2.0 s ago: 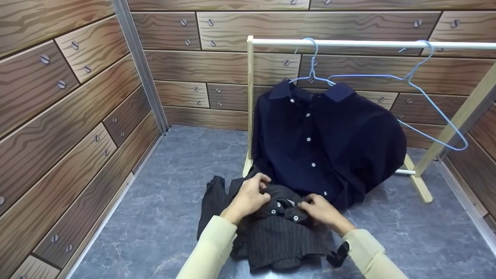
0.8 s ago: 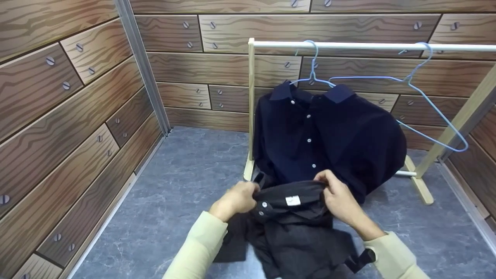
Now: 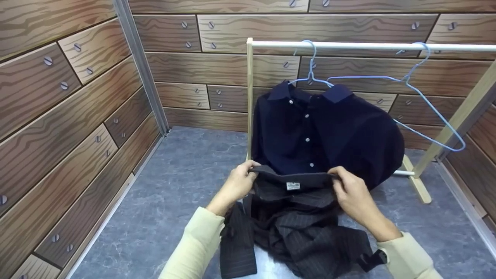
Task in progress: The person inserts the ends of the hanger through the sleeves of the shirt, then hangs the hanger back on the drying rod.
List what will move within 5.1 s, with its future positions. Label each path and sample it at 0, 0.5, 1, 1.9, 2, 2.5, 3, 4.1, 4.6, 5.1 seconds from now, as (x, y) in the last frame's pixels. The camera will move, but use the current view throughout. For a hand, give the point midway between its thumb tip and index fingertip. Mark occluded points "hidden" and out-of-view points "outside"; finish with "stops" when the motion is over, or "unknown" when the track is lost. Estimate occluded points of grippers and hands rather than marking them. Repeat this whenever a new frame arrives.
blue wire hanger: (405, 82) (405, 82) (405, 82) (405, 82) (405, 82) (405, 81) (404, 82) (416, 71) (442, 70) (460, 71)
left hand: (267, 174) (272, 187) (278, 192) (281, 196) (281, 195) (281, 198) stops
right hand: (336, 178) (340, 186) (342, 193) (400, 142) (406, 138) (431, 121) (437, 126) (446, 108) (474, 113) (486, 119)

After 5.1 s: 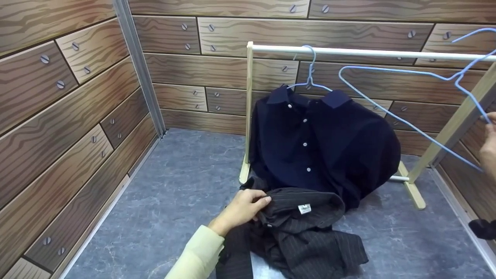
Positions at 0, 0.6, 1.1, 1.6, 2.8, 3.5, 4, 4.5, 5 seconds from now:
black pinstriped shirt: (295, 235) (294, 232) (292, 228) (289, 226) (288, 228) (287, 229) (284, 227) (282, 225) (284, 221)
blue wire hanger: (456, 80) (422, 93) (376, 122) (347, 144) (300, 162) (291, 168) (282, 163) (270, 157) (280, 151)
left hand: (277, 203) (275, 188) (274, 178) (276, 171) (293, 163) (303, 169) (296, 163) (284, 154) (294, 148)
right hand: (480, 127) (459, 134) (424, 149) (403, 160) (351, 176) (341, 181) (346, 178) (375, 169) (326, 192)

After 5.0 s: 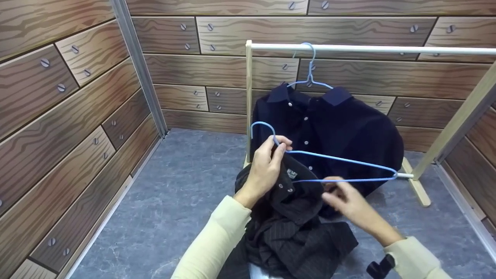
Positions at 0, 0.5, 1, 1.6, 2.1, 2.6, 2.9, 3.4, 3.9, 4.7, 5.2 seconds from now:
black pinstriped shirt: (285, 221) (288, 221) (292, 213) (302, 195) (310, 176) (305, 167) (308, 177) (315, 186) (319, 186) (332, 152) (315, 142)
blue wire hanger: (280, 150) (281, 149) (278, 146) (274, 124) (270, 98) (265, 82) (279, 96) (305, 115) (313, 109) (354, 54) (331, 27)
left hand: (294, 147) (298, 145) (294, 140) (290, 118) (284, 90) (279, 77) (292, 88) (316, 107) (324, 105) (270, 85) (245, 57)
right hand: (328, 190) (331, 193) (349, 171) (371, 146) (389, 120) (397, 105) (390, 107) (368, 108) (352, 123) (413, 77) (394, 77)

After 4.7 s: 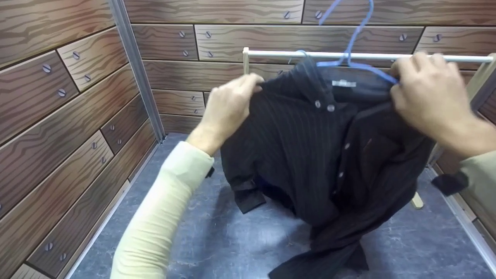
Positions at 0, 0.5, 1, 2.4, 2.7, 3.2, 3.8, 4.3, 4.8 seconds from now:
black pinstriped shirt: (325, 155) (309, 146) (304, 152) (311, 174) (313, 173) (317, 165) (318, 159) (318, 160) hidden
blue wire hanger: (345, 62) (323, 37) (306, 50) (315, 90) (313, 87) (319, 75) (319, 73) (320, 72) hidden
left hand: (266, 91) (242, 65) (237, 78) (253, 115) (254, 115) (256, 107) (253, 106) (257, 107) unknown
right hand: (400, 83) (382, 84) (413, 105) (376, 122) (378, 119) (388, 106) (386, 103) (382, 105) unknown

